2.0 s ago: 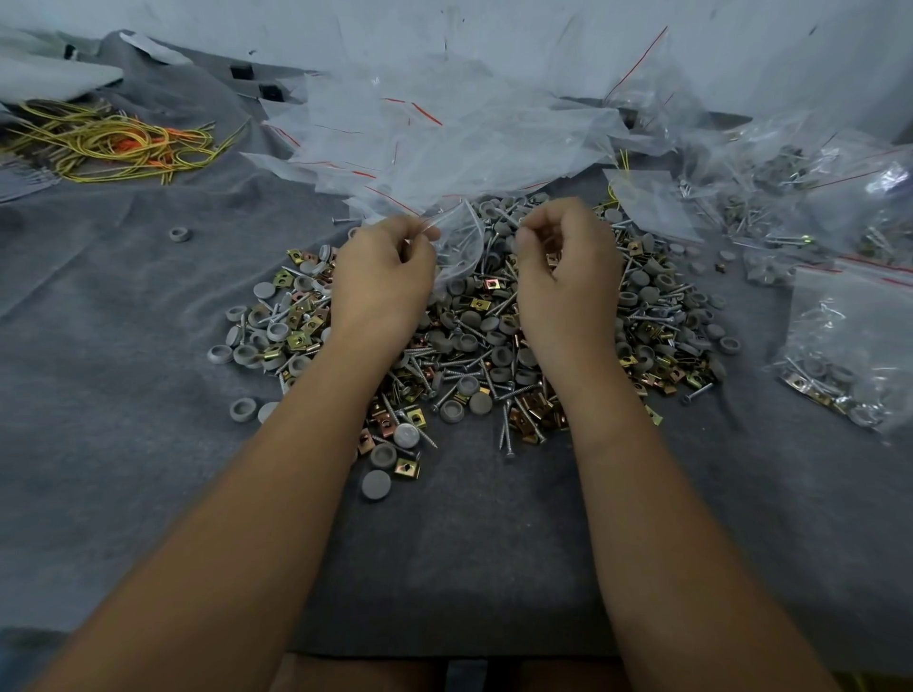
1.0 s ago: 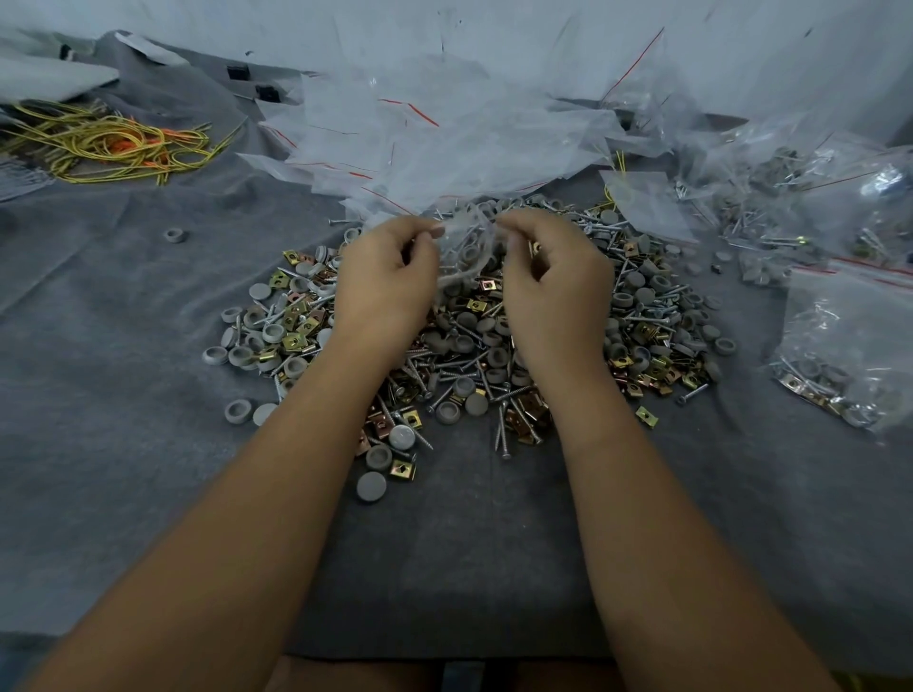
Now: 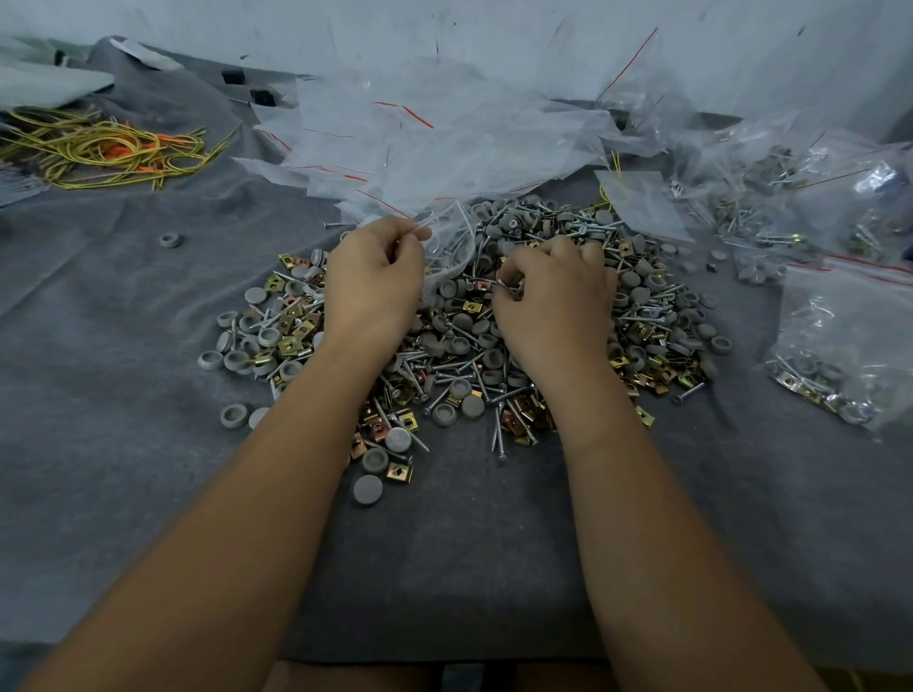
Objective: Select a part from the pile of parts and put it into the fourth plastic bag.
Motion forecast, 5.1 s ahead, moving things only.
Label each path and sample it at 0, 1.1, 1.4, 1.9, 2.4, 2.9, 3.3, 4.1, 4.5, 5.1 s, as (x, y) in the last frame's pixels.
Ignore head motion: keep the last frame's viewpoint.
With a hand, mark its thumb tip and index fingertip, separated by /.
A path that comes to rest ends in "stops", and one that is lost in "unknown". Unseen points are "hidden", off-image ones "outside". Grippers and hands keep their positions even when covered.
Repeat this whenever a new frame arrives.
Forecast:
left hand: (401, 238)/(430, 233) (439, 245)/(458, 233) (443, 248)/(466, 238) (425, 245)/(453, 233) (395, 236)/(426, 227) stops
right hand: (500, 279)/(501, 278) (455, 275)/(441, 262) (459, 282)/(446, 264) (470, 256)/(479, 258) (491, 290)/(459, 305) (396, 388)/(383, 379) (413, 387)/(386, 381) (399, 377)/(402, 354) (399, 405)/(418, 379) (400, 400)/(415, 372)

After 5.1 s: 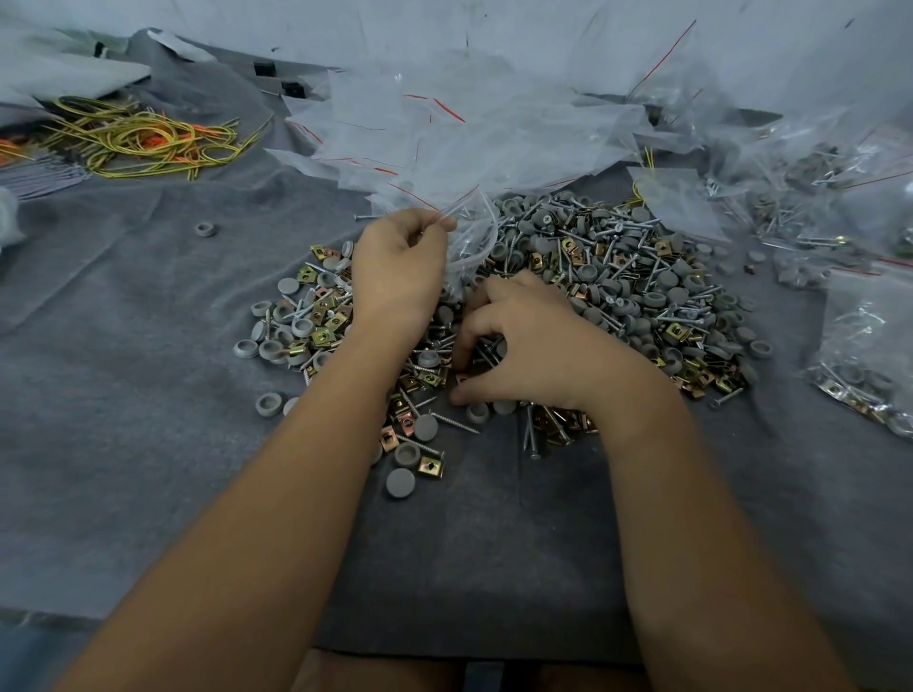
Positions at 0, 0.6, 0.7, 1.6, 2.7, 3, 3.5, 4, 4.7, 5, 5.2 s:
clear zip bag with red stripe: (461, 238) (464, 236) (472, 239) (468, 235) (478, 246) (489, 246) (484, 241) (473, 237) stops
left hand: (432, 230)/(461, 224) (433, 230)/(461, 224) (441, 228)/(466, 218) (433, 219)/(465, 222) (442, 244)/(481, 230) (458, 240)/(489, 230) (446, 231)/(479, 224) (434, 228)/(465, 220) stops
right hand: (432, 395)/(447, 367) (463, 300)/(484, 293) (480, 270)/(499, 265) (570, 261)/(540, 253) (508, 282)/(496, 285) (547, 230)/(538, 218) (570, 226)/(542, 214) (521, 280)/(513, 240) (522, 280)/(502, 256) (520, 283)/(507, 267) (523, 285)/(507, 276)

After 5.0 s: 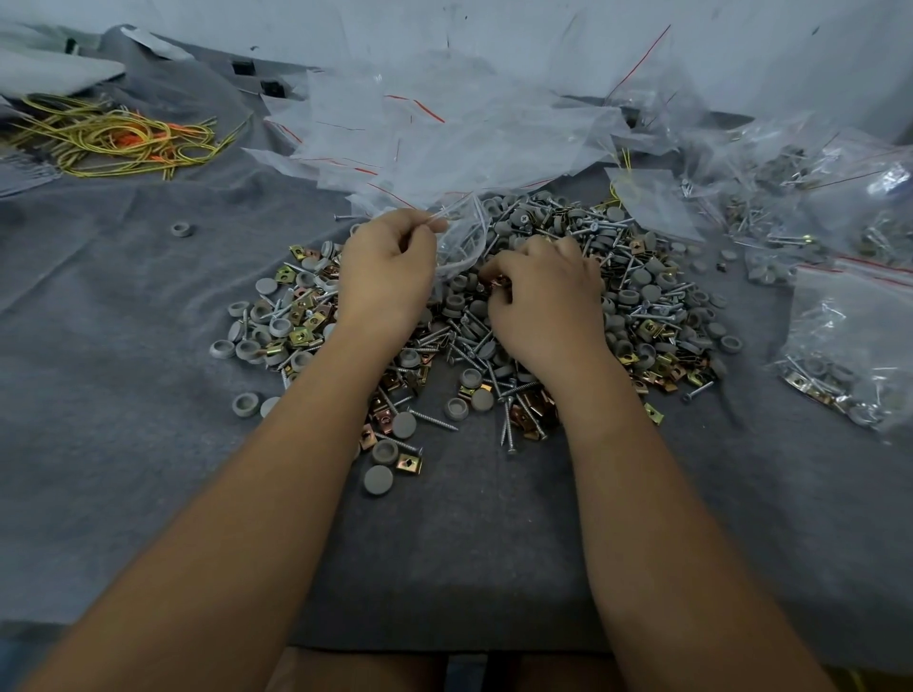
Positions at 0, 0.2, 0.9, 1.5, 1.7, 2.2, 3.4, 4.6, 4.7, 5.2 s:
clear zip bag with red stripe: (452, 237) (452, 238) (453, 238) (468, 246) (465, 243) (452, 238) (459, 239) (468, 235) (468, 241) (441, 236)
small brass clip nut: hidden hidden (501, 248) (491, 224) hidden hidden hidden hidden hidden hidden
left hand: (414, 231)/(446, 222) (414, 233)/(447, 221) (417, 230)/(448, 222) (448, 235)/(474, 228) (445, 235)/(472, 228) (416, 230)/(445, 219) (423, 233)/(453, 223) (456, 241)/(485, 232) (448, 237)/(476, 231) (404, 224)/(436, 219)
right hand: (498, 282)/(485, 266) (501, 284)/(486, 275) (511, 249)/(496, 242) (500, 234)/(497, 214) (482, 253)/(476, 242) (586, 231)/(566, 206) (513, 252)/(500, 239) (474, 262)/(477, 250) (471, 259)/(471, 248) (583, 232)/(568, 206)

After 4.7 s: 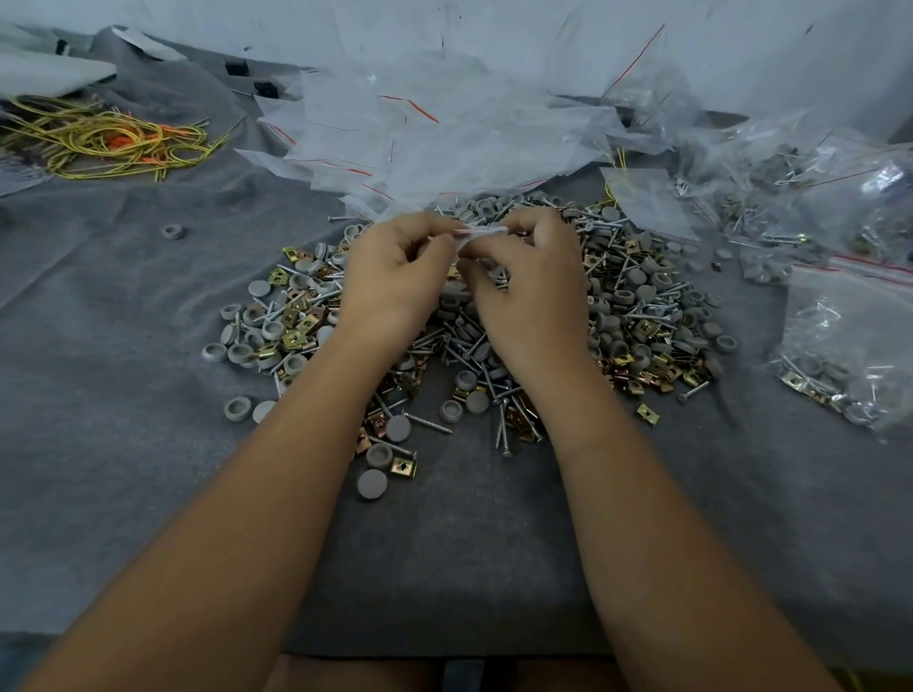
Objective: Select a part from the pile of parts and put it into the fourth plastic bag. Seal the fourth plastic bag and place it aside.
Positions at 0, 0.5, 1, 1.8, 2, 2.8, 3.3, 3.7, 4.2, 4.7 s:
clear zip bag with red stripe: (462, 243) (435, 237) (436, 237) (441, 237) (442, 237) (441, 237) (441, 237) (444, 237) (447, 238) (451, 226)
left hand: (441, 238)/(470, 232) (398, 225)/(430, 220) (398, 227)/(428, 220) (405, 227)/(437, 219) (404, 229)/(436, 221) (405, 228)/(435, 221) (406, 228)/(436, 222) (407, 228)/(438, 220) (411, 228)/(440, 219) (463, 239)/(484, 225)
right hand: (465, 260)/(465, 249) (577, 232)/(562, 206) (537, 266)/(529, 254) (530, 274)/(517, 277) (532, 269)/(512, 273) (536, 278)/(529, 281) (509, 279)/(497, 238) (512, 241)/(509, 232) (524, 224)/(519, 238) (472, 259)/(458, 235)

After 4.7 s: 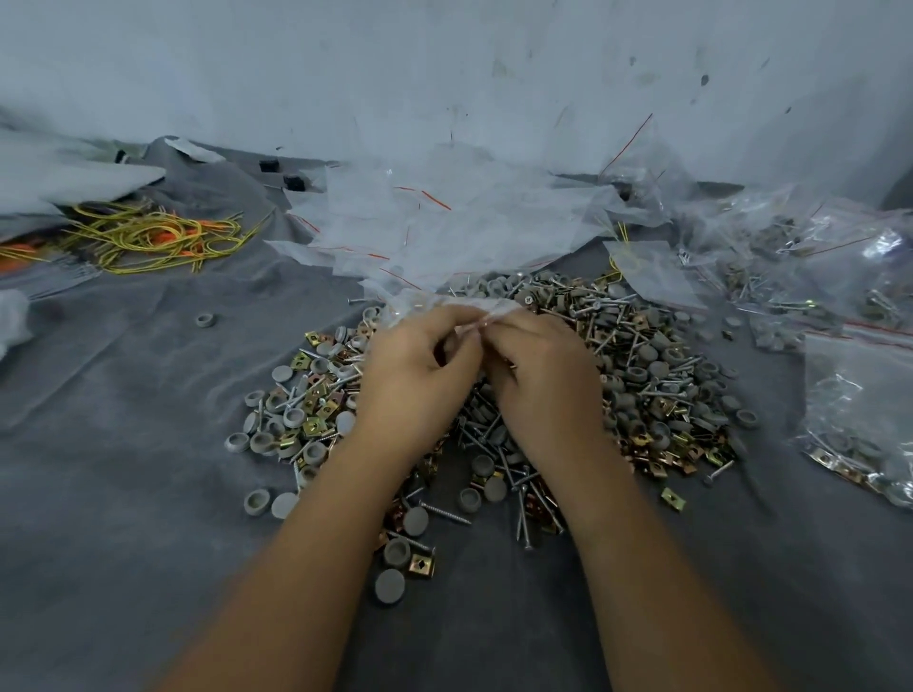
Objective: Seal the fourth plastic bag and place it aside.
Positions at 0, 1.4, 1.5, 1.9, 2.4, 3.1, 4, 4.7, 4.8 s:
clear zip bag with red stripe: (464, 314) (498, 343) (500, 345) (504, 349) (492, 359) (491, 369) (491, 384) (503, 388) (504, 386)
left hand: (475, 327)/(495, 313) (468, 265)/(485, 291) (458, 269)/(473, 282) (454, 269)/(461, 255) (443, 267)/(453, 261) (485, 300)/(484, 278) (497, 316)/(505, 286) (509, 327)/(524, 277) (510, 326)/(514, 290)
right hand: (485, 343)/(470, 320) (526, 278)/(530, 266) (529, 274)/(533, 266) (549, 271)/(547, 267) (531, 294)/(533, 280) (499, 305)/(503, 292) (488, 304)/(498, 295) (529, 297)/(526, 303) (535, 299)/(524, 317)

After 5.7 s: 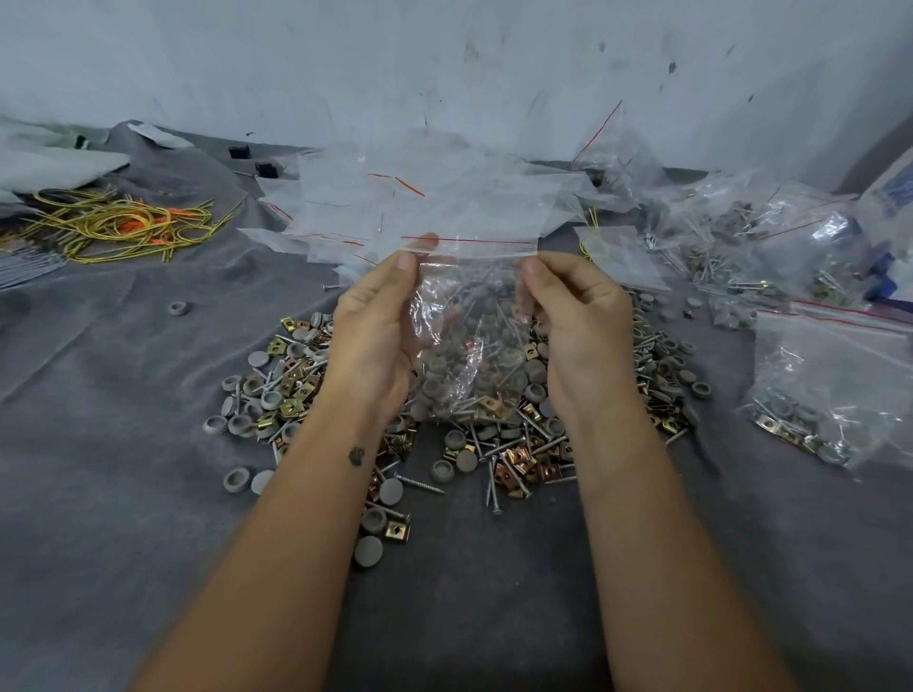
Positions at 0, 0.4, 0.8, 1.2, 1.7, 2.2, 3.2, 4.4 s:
clear zip bag with red stripe: (468, 331) (471, 339) (470, 342) (473, 343) (475, 344) (473, 348) (470, 362) (470, 370)
left hand: (413, 259)/(435, 254) (415, 273)/(444, 270) (414, 276)/(443, 280) (423, 273)/(458, 277) (429, 272)/(467, 277) (470, 295)/(464, 290) (478, 304)/(477, 289) (476, 296)/(477, 293)
right hand: (526, 267)/(520, 262) (515, 268)/(515, 262) (513, 272)/(512, 270) (496, 275)/(502, 273) (483, 281)/(488, 275) (483, 288)/(491, 280) (487, 298)/(484, 299) (481, 301)/(476, 299)

